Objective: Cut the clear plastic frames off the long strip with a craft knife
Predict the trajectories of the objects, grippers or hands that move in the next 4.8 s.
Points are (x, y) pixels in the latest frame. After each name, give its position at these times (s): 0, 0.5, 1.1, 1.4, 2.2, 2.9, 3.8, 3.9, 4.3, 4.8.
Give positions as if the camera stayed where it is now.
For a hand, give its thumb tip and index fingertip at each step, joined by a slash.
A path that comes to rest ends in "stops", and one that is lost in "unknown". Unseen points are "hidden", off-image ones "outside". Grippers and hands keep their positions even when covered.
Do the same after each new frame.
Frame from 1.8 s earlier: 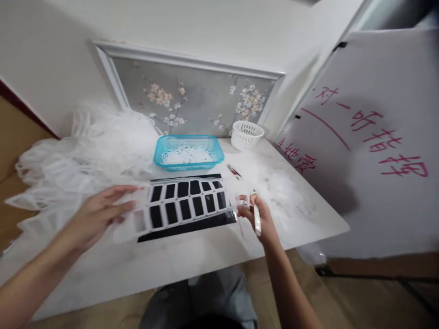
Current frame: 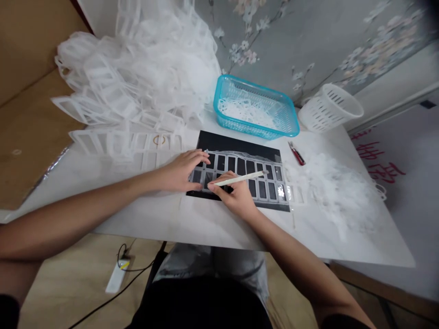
white craft knife: (237, 179) (224, 194) (308, 169) (352, 190) (220, 174) (220, 184) (279, 166) (296, 168) (418, 213) (307, 175)
left hand: (203, 185)/(210, 165) (203, 187)/(208, 165) (201, 188)/(206, 168) (192, 184)/(206, 160) (187, 186)/(205, 159) (190, 187)/(204, 151) (193, 184)/(202, 190) (192, 183)/(200, 189) unknown
right hand: (210, 185)/(208, 185) (208, 191)/(204, 190) (280, 158)/(275, 156) (307, 172)/(306, 168) (193, 181)/(192, 185) (210, 176)/(205, 173) (256, 157)/(248, 160) (277, 156)/(267, 158) (383, 191)/(373, 189) (282, 178)/(276, 177)

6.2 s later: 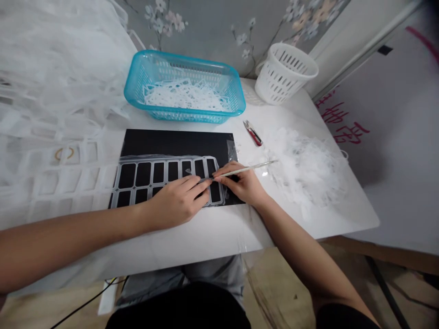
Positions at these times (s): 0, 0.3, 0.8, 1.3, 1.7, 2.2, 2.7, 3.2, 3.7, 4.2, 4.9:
white craft knife: (244, 169) (242, 187) (242, 170) (242, 170) (244, 177) (252, 176) (263, 133) (232, 169) (229, 171) (221, 202) (251, 163)
left hand: (201, 198)/(207, 192) (202, 198)/(207, 193) (200, 199)/(208, 191) (201, 198)/(207, 191) (200, 198)/(207, 191) (200, 198)/(205, 193) (199, 198)/(207, 191) (203, 204)/(201, 193) (201, 202)/(200, 195) (199, 202)/(197, 199) (196, 205)/(195, 200)
right hand: (217, 177)/(213, 178) (218, 181)/(210, 181) (212, 177)/(211, 177) (212, 177)/(210, 177) (213, 179)/(210, 178) (225, 166)/(217, 165) (234, 131)/(231, 134) (201, 174)/(202, 175) (198, 177)/(198, 179) (201, 183)/(192, 180) (213, 158)/(211, 159)

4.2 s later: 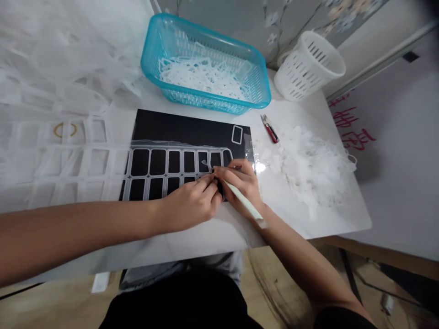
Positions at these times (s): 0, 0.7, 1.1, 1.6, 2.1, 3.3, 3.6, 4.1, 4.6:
white craft knife: (241, 198) (285, 161) (237, 168) (237, 169) (225, 196) (242, 167) (244, 168) (238, 191) (272, 164)
small clear plastic frame: hidden (223, 155) (207, 153) stops
left hand: (217, 196)/(215, 193) (214, 199)/(213, 194) (210, 198)/(209, 191) (210, 198)/(210, 189) (208, 201)/(210, 190) (202, 197)/(199, 180) (201, 197)/(198, 181) (200, 196)/(197, 185) (202, 197)/(195, 188)
right hand: (220, 177)/(211, 173) (240, 152)/(236, 152) (204, 171)/(200, 171) (203, 172)/(199, 172) (204, 176)/(194, 175) (205, 169)/(201, 167) (205, 168)/(202, 166) (206, 175)/(196, 174) (238, 146)/(231, 144)

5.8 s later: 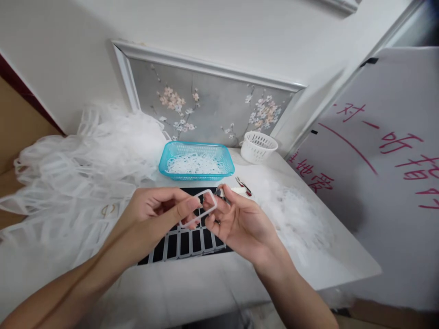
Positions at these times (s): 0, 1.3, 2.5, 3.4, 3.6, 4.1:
white craft knife: (235, 191) (253, 200) (269, 204) (267, 205) (262, 202) (248, 238)
long strip of clear plastic frames: (180, 241) (180, 241) (180, 241) (180, 241) (180, 241) (177, 232)
small clear plastic frame: hidden (230, 193) (232, 203) (204, 153) hidden hidden
small clear plastic frame: hidden (214, 196) (223, 192) (205, 150) hidden hidden
small clear plastic frame: (199, 207) hidden (220, 203) (205, 155) hidden hidden
left hand: (195, 199)/(196, 209) (211, 198)/(209, 201) (219, 196)/(214, 199) (201, 158)/(196, 159) (192, 174)/(189, 170) (201, 274)/(217, 268)
right hand: (220, 182)/(218, 189) (232, 193)/(239, 194) (240, 199)/(247, 201) (244, 188)/(237, 194) (252, 188)/(235, 194) (224, 246)/(222, 243)

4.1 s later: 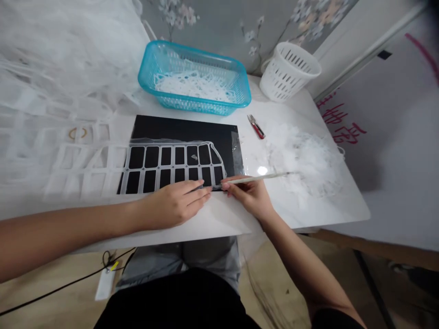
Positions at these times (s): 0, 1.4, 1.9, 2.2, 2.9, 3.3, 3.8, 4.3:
white craft knife: (255, 178) (255, 196) (292, 142) (243, 179) (238, 183) (241, 188) (239, 199) (272, 139)
left hand: (197, 206)/(214, 202) (202, 207)/(214, 196) (198, 211)/(213, 200) (194, 212)/(201, 204) stops
right hand: (224, 184)/(222, 182) (227, 188)/(217, 187) (253, 137)/(248, 137) (213, 185)/(210, 184) (211, 190)/(206, 188) (213, 191)/(206, 190) (217, 181)/(206, 181) (244, 133)/(239, 134)

